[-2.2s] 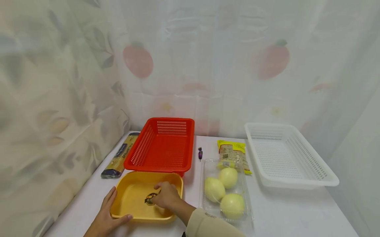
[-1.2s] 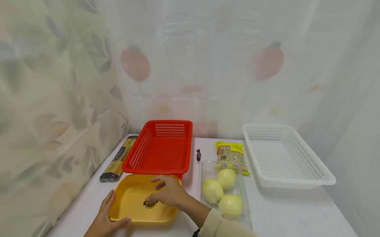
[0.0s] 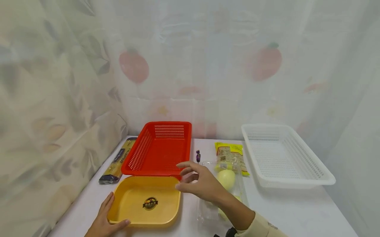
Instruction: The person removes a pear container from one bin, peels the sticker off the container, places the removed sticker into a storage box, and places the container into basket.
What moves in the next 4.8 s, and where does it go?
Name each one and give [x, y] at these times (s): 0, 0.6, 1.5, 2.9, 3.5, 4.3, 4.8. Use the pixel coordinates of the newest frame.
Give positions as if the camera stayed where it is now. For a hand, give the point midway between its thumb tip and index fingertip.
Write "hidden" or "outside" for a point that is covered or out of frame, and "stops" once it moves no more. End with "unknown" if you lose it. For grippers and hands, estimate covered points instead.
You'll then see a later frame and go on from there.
right hand: [172, 177] [196, 171] [221, 175] [239, 180] [235, 182] [230, 185] [231, 186]

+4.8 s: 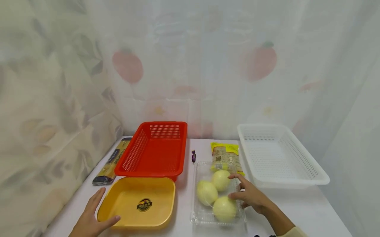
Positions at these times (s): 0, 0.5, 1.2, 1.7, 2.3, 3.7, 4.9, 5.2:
left hand: [106, 201] [116, 189] [141, 184] [160, 183] [176, 185] [196, 187] [200, 186] [200, 183]

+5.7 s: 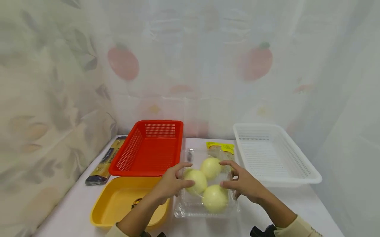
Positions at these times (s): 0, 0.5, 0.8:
left hand: [190, 175] [177, 166] [167, 155]
right hand: [216, 174] [204, 164] [193, 154]

